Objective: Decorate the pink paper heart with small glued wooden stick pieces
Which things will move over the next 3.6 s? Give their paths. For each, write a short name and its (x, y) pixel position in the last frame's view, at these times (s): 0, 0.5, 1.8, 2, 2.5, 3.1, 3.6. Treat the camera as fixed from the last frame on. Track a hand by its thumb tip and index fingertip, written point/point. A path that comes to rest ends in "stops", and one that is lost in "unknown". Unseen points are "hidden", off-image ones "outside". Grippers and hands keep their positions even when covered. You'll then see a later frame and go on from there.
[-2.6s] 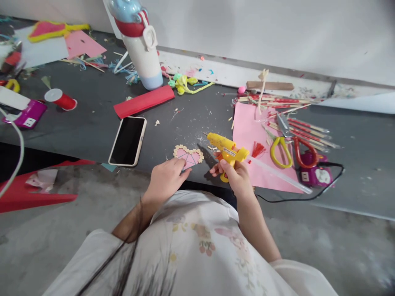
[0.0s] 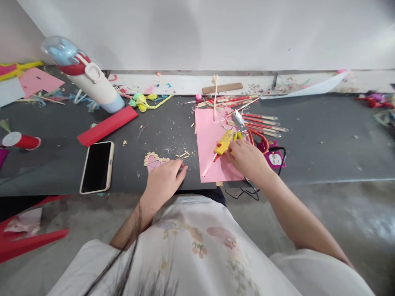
yellow hot glue gun: (226, 142) hidden hidden hidden hidden (215, 139) (215, 139)
left hand: (185, 168)/(181, 170) (178, 168)/(176, 172) (177, 146)/(173, 145) (174, 142)/(171, 149) (171, 147)/(180, 132) (191, 165)/(205, 151) (195, 170)/(211, 159)
right hand: (229, 151)/(230, 151) (200, 132)/(200, 133) (209, 122)/(181, 118) (213, 125)/(181, 119) (219, 126)/(185, 119) (231, 126)/(187, 118) (228, 127)/(184, 119)

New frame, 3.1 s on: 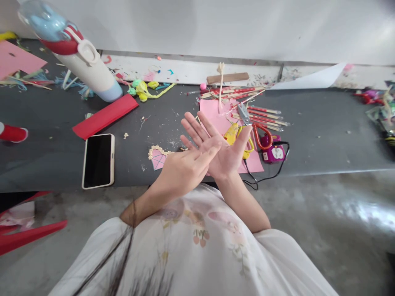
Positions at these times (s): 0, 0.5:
left hand: (204, 160)/(218, 146) (207, 164)/(224, 153)

